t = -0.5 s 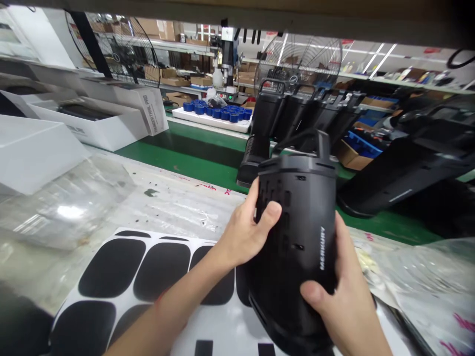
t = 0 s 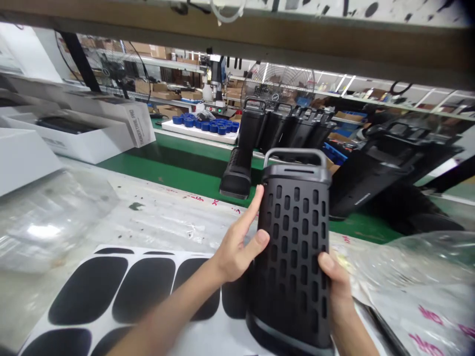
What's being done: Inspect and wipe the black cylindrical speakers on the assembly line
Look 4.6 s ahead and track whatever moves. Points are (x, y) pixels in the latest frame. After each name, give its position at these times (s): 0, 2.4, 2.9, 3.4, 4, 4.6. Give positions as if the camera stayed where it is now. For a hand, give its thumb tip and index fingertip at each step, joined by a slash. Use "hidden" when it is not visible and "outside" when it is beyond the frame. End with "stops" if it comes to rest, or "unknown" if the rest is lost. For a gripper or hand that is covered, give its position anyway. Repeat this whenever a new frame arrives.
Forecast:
black speaker with handle: (291, 255) (102, 136) (102, 136) (102, 136) hidden hidden
white wiping cloth: hidden (304, 297) (307, 310) (316, 309) (327, 308) (344, 327)
left hand: (273, 240)/(260, 187) (278, 264)/(286, 251) (272, 210)/(297, 235) unknown

